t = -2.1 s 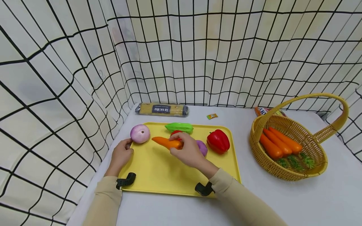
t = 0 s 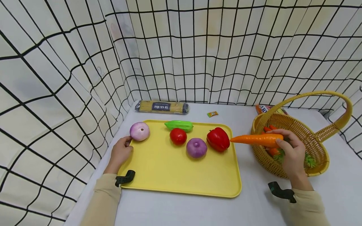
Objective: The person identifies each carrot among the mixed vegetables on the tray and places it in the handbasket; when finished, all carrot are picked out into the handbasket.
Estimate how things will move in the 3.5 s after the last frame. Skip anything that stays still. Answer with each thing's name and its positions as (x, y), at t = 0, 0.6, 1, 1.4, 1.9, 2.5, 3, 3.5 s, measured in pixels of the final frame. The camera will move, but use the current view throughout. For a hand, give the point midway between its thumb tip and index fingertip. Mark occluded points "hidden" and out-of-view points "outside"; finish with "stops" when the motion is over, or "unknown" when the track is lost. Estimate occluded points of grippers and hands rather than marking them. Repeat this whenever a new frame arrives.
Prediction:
orange carrot with green leaves: (259, 140) (288, 138) (297, 134) (284, 135) (277, 142) (271, 144) stops
right hand: (267, 135) (299, 135) (307, 133) (285, 134) (274, 140) (268, 144) (275, 140) (277, 134)

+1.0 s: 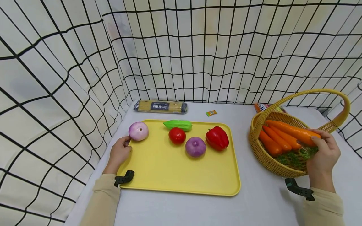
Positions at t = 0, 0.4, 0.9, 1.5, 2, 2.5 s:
orange carrot with green leaves: (295, 132) (283, 134) (275, 140) (269, 142) stops
right hand: (305, 131) (283, 132) (273, 138) (267, 143) (274, 138) (276, 133)

